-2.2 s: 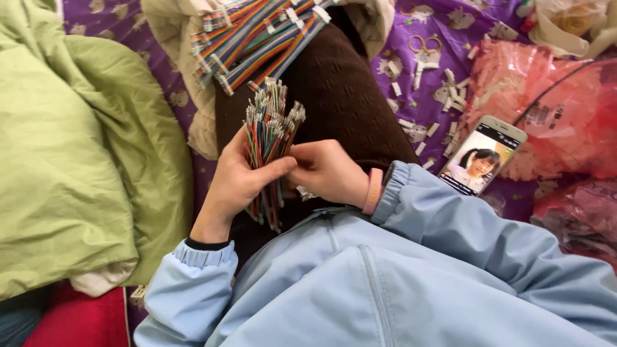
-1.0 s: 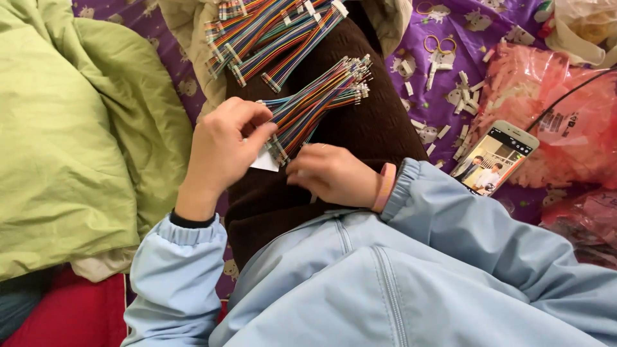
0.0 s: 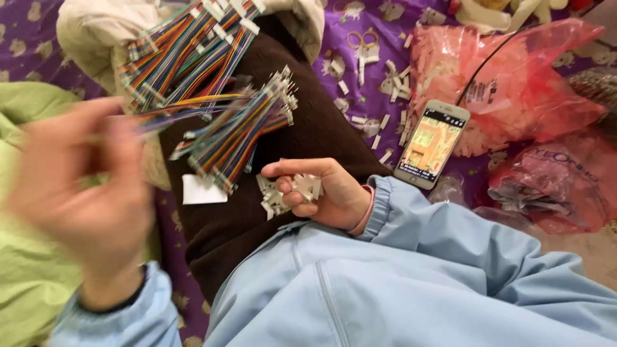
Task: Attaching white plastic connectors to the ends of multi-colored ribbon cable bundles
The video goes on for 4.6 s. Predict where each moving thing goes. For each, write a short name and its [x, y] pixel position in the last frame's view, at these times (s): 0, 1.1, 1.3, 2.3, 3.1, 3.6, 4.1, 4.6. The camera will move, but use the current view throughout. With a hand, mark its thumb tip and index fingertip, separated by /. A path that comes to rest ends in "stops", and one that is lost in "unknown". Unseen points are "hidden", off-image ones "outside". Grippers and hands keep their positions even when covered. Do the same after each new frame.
rainbow ribbon cable: [178, 109] [257, 118] [252, 128] [242, 202] [256, 222] [253, 222] [249, 213] [237, 220]
handful of white plastic connectors: [307, 187] [319, 185] [313, 186] hidden [326, 188] [323, 187] [322, 180] [332, 186]
left hand: [125, 117]/[121, 103] [279, 189]/[279, 159] [279, 182]/[290, 164] [241, 135]/[258, 132] [288, 188]/[297, 184] [285, 186]/[294, 186] [272, 174]/[282, 174] [270, 185]/[277, 189]
right hand: [288, 166]/[267, 170] [284, 189]/[276, 189] [283, 195]/[281, 199] [295, 190]/[282, 192] [299, 157]/[292, 171] [299, 155]/[286, 170] [317, 149]/[274, 143] [304, 160]/[289, 155]

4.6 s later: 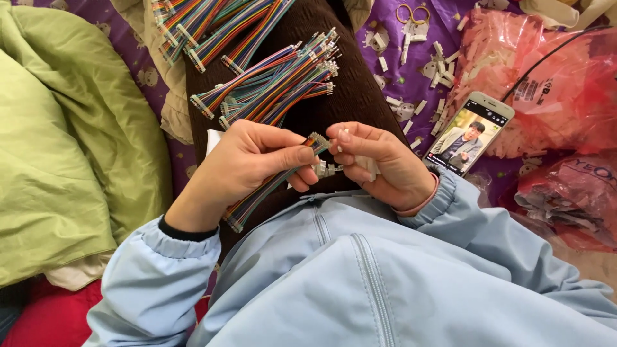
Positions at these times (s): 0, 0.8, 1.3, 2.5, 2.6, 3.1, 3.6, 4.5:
rainbow ribbon cable: [272, 183] [281, 192] [301, 200] [280, 190] [279, 191] stops
handful of white plastic connectors: [367, 165] [367, 167] [366, 167] [383, 172] [381, 171] [380, 173] [376, 172] [374, 172]
white plastic connector: [342, 135] [325, 158] [343, 137] [342, 168] [342, 167] [339, 166] stops
left hand: [310, 152]/[316, 157] [322, 171]/[328, 177] [332, 186]/[341, 187] [322, 181]/[325, 190] [322, 180]/[323, 190] [320, 181]/[322, 191] stops
right hand: [343, 133]/[326, 127] [337, 164]/[327, 154] [346, 132]/[334, 130] [352, 171]/[340, 160] [352, 172]/[340, 161] [348, 170]/[336, 157] [345, 169]/[333, 157] [345, 172]/[336, 162]

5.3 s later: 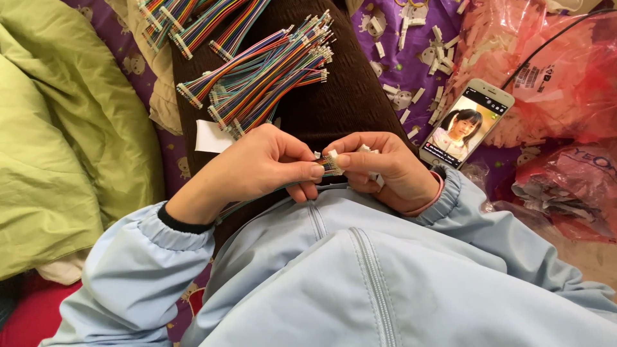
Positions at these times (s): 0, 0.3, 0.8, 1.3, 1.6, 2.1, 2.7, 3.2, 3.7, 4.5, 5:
rainbow ribbon cable: [273, 189] [271, 187] [280, 190] [284, 197] [285, 197] [285, 194] [284, 194] [279, 194] [281, 194] [273, 196] [272, 193]
handful of white plastic connectors: [371, 164] [370, 162] [371, 175] [370, 177] [371, 178] [369, 174] [365, 175] [370, 172] [371, 181] [382, 180] [380, 178]
white plastic connector: [334, 157] [332, 160] [341, 161] [344, 170] [346, 171] [362, 167] [359, 170] [350, 157] [346, 161] [339, 167] [335, 163]
left hand: [316, 173]/[320, 183] [312, 174]/[317, 184] [322, 161]/[327, 169] [329, 169]/[333, 174] [331, 169]/[334, 171] [332, 168]/[337, 171] [330, 167]/[335, 169] [324, 169]/[326, 171] [328, 178]/[332, 178] [321, 182]/[322, 189] [318, 180]/[321, 189]
right hand: [342, 163]/[332, 153] [342, 166]/[333, 154] [347, 149]/[333, 152] [343, 143]/[330, 152] [341, 144]/[329, 151] [344, 140]/[332, 150] [341, 143]/[328, 150] [360, 155]/[321, 129] [337, 177]/[324, 161] [347, 172]/[334, 160] [344, 169]/[332, 156]

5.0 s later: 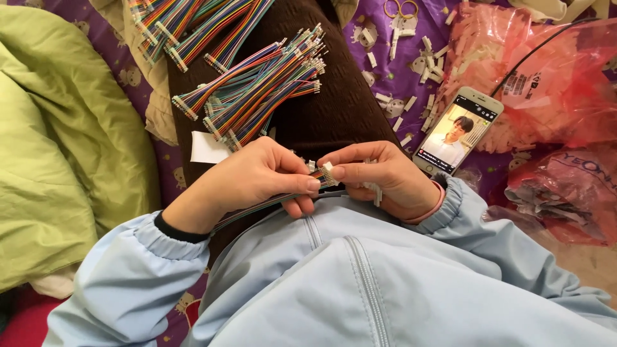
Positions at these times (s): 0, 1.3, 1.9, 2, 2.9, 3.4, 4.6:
rainbow ribbon cable: [267, 201] [268, 203] [269, 198] [266, 196] [267, 189] [265, 182] [299, 146]
handful of white plastic connectors: [373, 185] [361, 167] [358, 170] [358, 168] [359, 166] [360, 169] [370, 173]
white plastic connector: [329, 172] [324, 169] [325, 172] [323, 171] [325, 165] [325, 159] [337, 133]
left hand: [312, 189]/[315, 197] [312, 182]/[316, 194] [309, 180]/[313, 195] [308, 180]/[312, 194] [307, 173]/[313, 189] [311, 168]/[311, 184] [237, 132]/[229, 127]
right hand: [338, 177]/[326, 165] [330, 175]/[326, 165] [325, 176]/[323, 168] [325, 177]/[323, 169] [327, 168]/[325, 160] [328, 160]/[327, 153] [358, 128]/[343, 137]

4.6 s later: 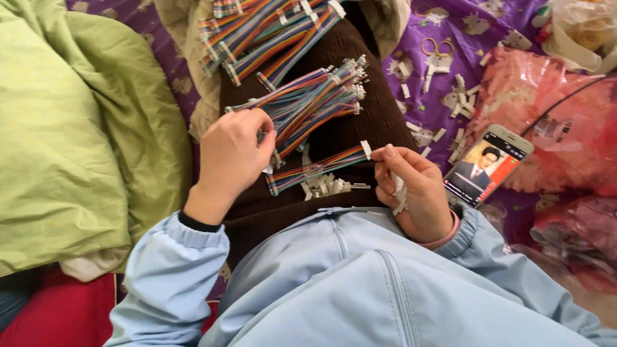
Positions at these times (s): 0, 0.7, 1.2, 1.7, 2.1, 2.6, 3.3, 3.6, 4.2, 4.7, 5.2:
rainbow ribbon cable: hidden [308, 98] [387, 110] [381, 129] [361, 104] [314, 126] [320, 185] [325, 192] [318, 195] [323, 196] [325, 197]
handful of white plastic connectors: [398, 191] [396, 191] hidden hidden hidden [376, 189] [394, 190] [402, 190] [401, 168] [400, 163] [400, 162]
left hand: [273, 139]/[267, 134] [271, 117]/[272, 104] [339, 144]/[351, 118] [364, 181]/[368, 133] [359, 169]/[373, 158] [307, 88]/[323, 88] [358, 158]/[359, 168] [361, 171]/[367, 176] [358, 173]/[364, 170] [361, 170]/[367, 169] [360, 176]/[367, 174]
right hand: [391, 146]/[375, 153] [384, 152]/[370, 157] [369, 165]/[345, 171] [361, 184]/[357, 196] [356, 183]/[350, 190] [345, 196]/[335, 196] [383, 154]/[362, 148] [381, 158]/[367, 153] [368, 165]/[363, 158] [369, 161]/[366, 155] [367, 165]/[365, 161]

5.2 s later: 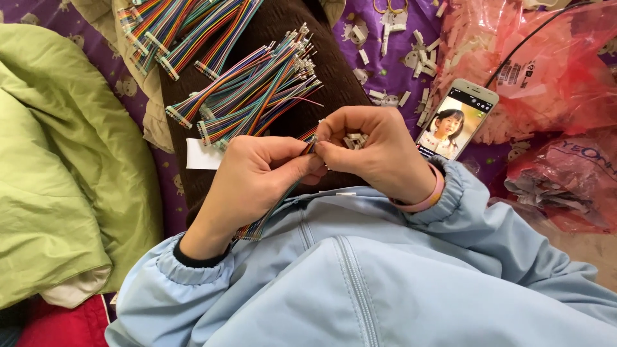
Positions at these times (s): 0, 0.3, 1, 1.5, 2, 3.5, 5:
rainbow ribbon cable: [281, 193] [278, 188] [277, 190] [281, 192] [279, 191] [283, 180] [274, 197]
handful of white plastic connectors: [355, 142] [351, 143] [353, 141] [352, 169] [352, 171] hidden [349, 181]
left hand: [314, 165]/[323, 160] [312, 153]/[319, 158] [309, 154]/[317, 154] [310, 157]/[320, 156] [312, 161]/[324, 163] [314, 153]/[324, 149] [308, 175]/[317, 176]
right hand: [321, 151]/[318, 147] [321, 143]/[321, 139] [322, 144]/[313, 137] [329, 131]/[329, 152] [330, 128]/[309, 141] [331, 123]/[311, 130] [326, 144]/[312, 151]

